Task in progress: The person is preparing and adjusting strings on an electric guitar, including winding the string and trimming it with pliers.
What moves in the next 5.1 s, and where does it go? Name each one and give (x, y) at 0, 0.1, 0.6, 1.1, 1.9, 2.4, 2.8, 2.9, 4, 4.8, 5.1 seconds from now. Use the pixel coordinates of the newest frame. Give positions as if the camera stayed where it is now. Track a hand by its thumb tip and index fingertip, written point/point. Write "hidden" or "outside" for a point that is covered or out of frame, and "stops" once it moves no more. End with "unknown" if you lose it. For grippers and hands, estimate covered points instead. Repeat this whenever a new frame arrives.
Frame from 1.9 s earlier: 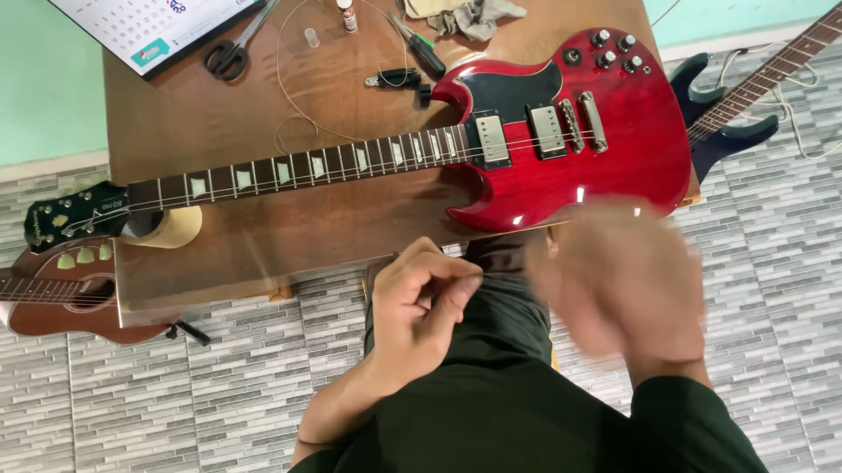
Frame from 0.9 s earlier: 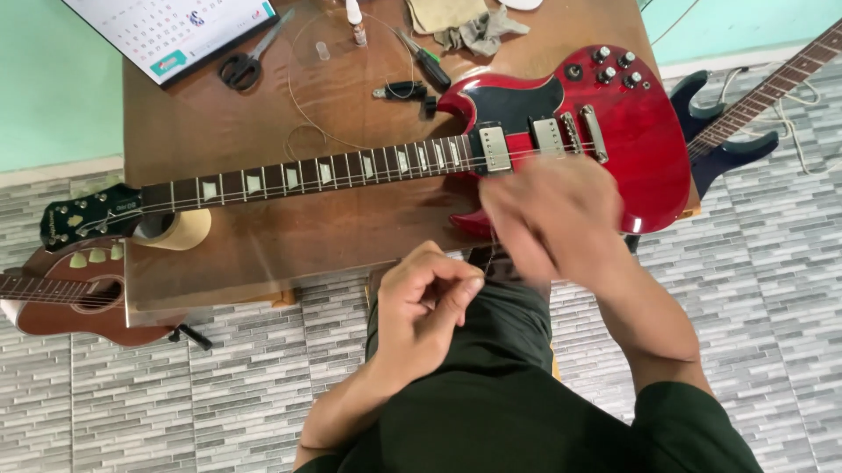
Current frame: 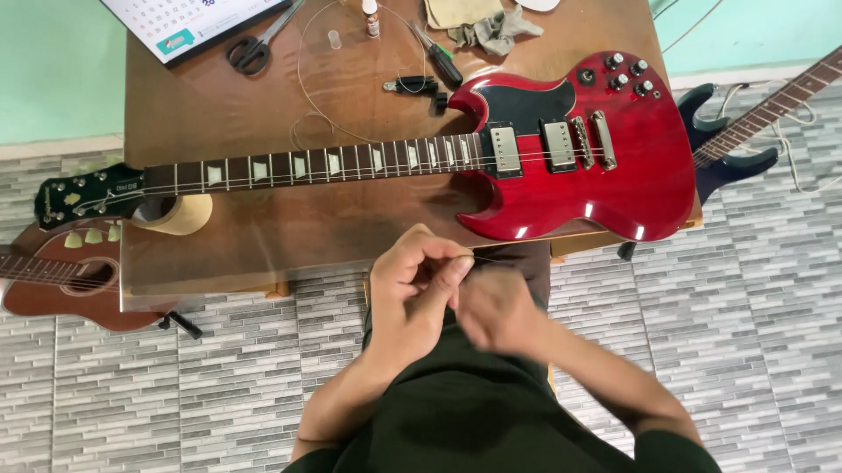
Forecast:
black string cutter and winder: (416, 85) (416, 85) (416, 85) (416, 85) (416, 85) (416, 85) (416, 85) (416, 85) (405, 130) (446, 171) (420, 236)
short kinked guitar string piece: (484, 260) (472, 258) (456, 286) (485, 265) (508, 298) (502, 296) (426, 258) (440, 309) (401, 285) (415, 225) (401, 225)
left hand: (466, 258)/(468, 257) (463, 263)/(468, 265) (446, 244)/(450, 246) (467, 243)/(471, 245) (491, 305)/(496, 293) (490, 299)/(492, 285) (418, 256)/(419, 262) (399, 259)/(402, 259) (350, 255)/(351, 252) (385, 230)/(386, 225) (393, 222)/(391, 220)
right hand: (458, 309)/(459, 307) (460, 229)/(465, 237) (468, 340)/(459, 322) (517, 296)/(512, 293) (506, 313)/(504, 286) (525, 301)/(521, 300) (434, 256)/(438, 258) (425, 239)/(428, 228) (424, 131)/(426, 115) (433, 177)/(437, 188) (411, 256)/(414, 246)

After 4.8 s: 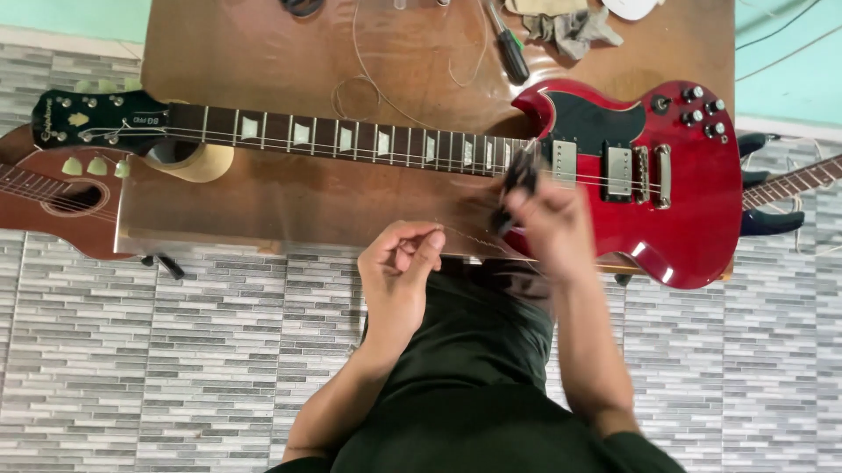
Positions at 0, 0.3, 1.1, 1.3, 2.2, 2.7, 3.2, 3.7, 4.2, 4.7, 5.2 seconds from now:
black string cutter and winder: (517, 184) (466, 244) (475, 251) (468, 258) (470, 266) (469, 267) (466, 263) (432, 244) (420, 213) (427, 203) (461, 197)
short kinked guitar string piece: (474, 238) (451, 229) (459, 241) (460, 243) (477, 263) (475, 265) (471, 258) (419, 232) (415, 193) hidden hidden
left hand: (440, 236)/(442, 230) (443, 224)/(441, 221) (452, 235)/(450, 232) (456, 234)/(455, 229) (457, 256)/(456, 248) (453, 255)/(457, 247) (449, 255)/(455, 245) (416, 236)/(418, 229) (407, 213)/(409, 205) (408, 200)/(409, 195) (396, 190)/(399, 185)
right hand: (502, 187)/(502, 199) (452, 263)/(457, 253) (471, 262)/(476, 216) (470, 268)/(463, 220) (443, 289)/(463, 228) (447, 286)/(466, 230) (444, 283)/(460, 230) (425, 253)/(438, 230) (415, 224)/(437, 221) (420, 214)/(442, 199) (419, 209)/(420, 206)

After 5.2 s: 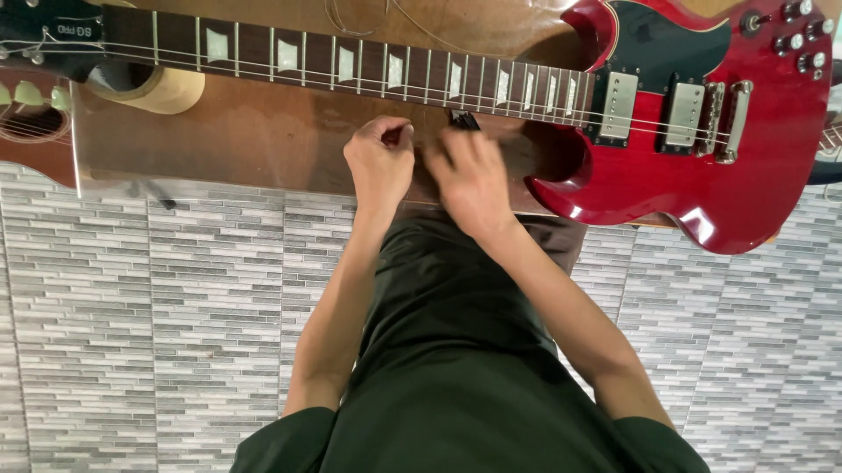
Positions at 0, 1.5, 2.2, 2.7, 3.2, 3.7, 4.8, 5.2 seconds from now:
left hand: (405, 130)/(409, 124) (336, 108)/(350, 130) (336, 121)/(347, 132) (329, 135)/(343, 140) (341, 131)/(344, 126) (433, 166)/(439, 161) (572, 299)/(499, 263) (526, 240)/(465, 260)
right hand: (433, 157)/(434, 152) outside outside outside outside (574, 47)/(565, 20) (505, 229)/(538, 261) (510, 212)/(516, 235)

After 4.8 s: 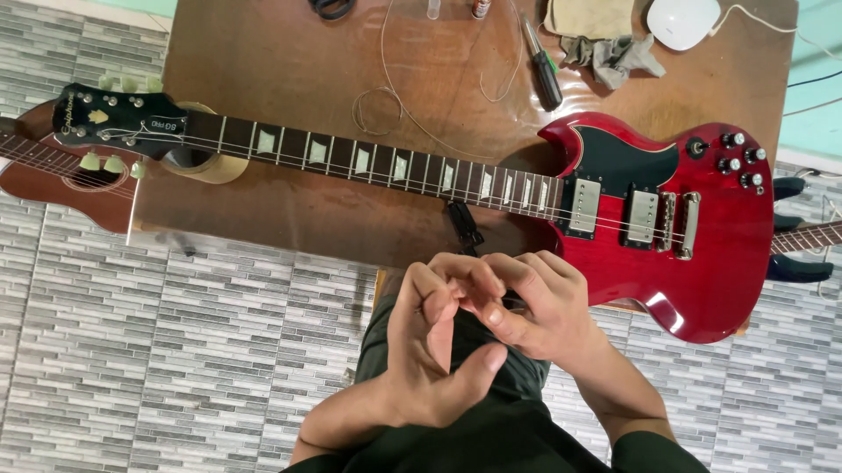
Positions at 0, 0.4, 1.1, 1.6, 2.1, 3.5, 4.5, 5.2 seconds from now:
long guitar string: (383, 55) (383, 55) (383, 55) (385, 39) (381, 30) (532, 172) (509, 290) (520, 349)
left hand: (500, 347)/(451, 316) (475, 300)/(429, 312) (375, 239)/(382, 264) (378, 207)/(386, 239) (414, 226)/(421, 209) outside (563, 392)/(564, 391) (558, 396)/(567, 380)
right hand: (472, 293)/(484, 317) (476, 279)/(470, 296) (549, 141)/(549, 123) (528, 76)/(524, 78) outside (613, 322)/(611, 305) (556, 338)/(554, 304) (566, 394)/(565, 378)

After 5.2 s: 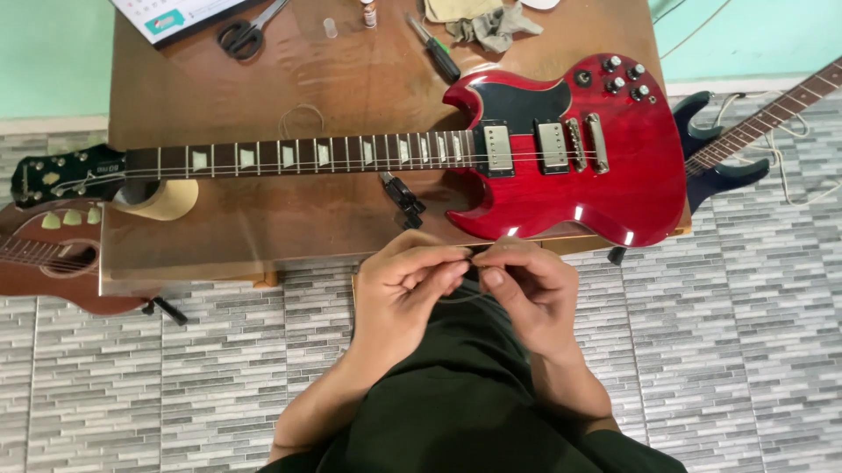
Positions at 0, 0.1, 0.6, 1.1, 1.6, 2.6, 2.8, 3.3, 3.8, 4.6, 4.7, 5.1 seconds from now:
long guitar string: (471, 282) (473, 279) (466, 265) (485, 261) (471, 265) (468, 265) (467, 262) (468, 258) (471, 259) (481, 263) stops
right hand: (480, 272)/(477, 259) (481, 271)/(478, 260) (475, 265)/(469, 264) (498, 260)/(482, 244) (479, 265)/(463, 249) (471, 270)/(469, 259) (468, 261)/(470, 257) (465, 256)/(464, 258) (476, 258)/(473, 258) (470, 267)/(474, 266) (480, 264)/(479, 263) (490, 265)/(489, 260)

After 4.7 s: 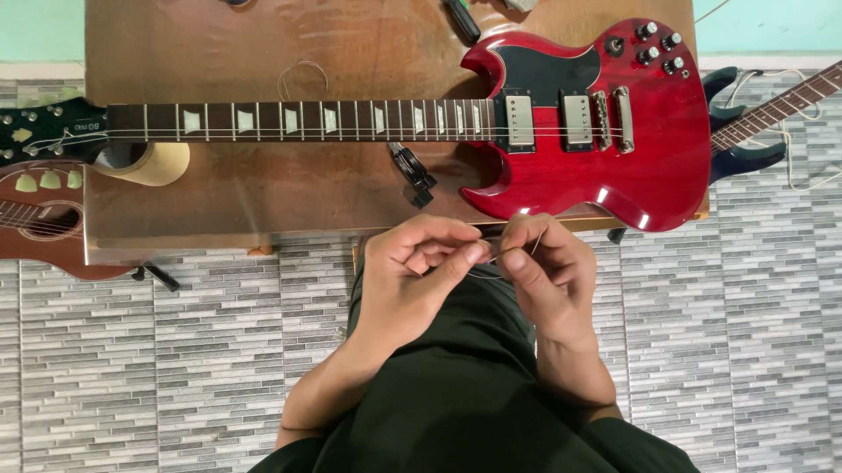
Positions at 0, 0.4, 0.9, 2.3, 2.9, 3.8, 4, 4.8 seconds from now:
long guitar string: (505, 254) (512, 251) (512, 258) (501, 292) (495, 296) stops
left hand: (483, 250)/(481, 231) (484, 259)/(488, 233) (491, 273)/(479, 238) (467, 291)/(450, 273) (462, 299)/(454, 292) (463, 294)/(455, 290) (461, 295)/(454, 289) (463, 288)/(458, 291)
right hand: (505, 251)/(503, 249) (517, 252)/(513, 245) (526, 262)/(522, 252) (526, 308)/(526, 278) (518, 306)/(516, 278) (515, 300)/(512, 274) (517, 302)/(515, 278) (518, 291)/(517, 272)

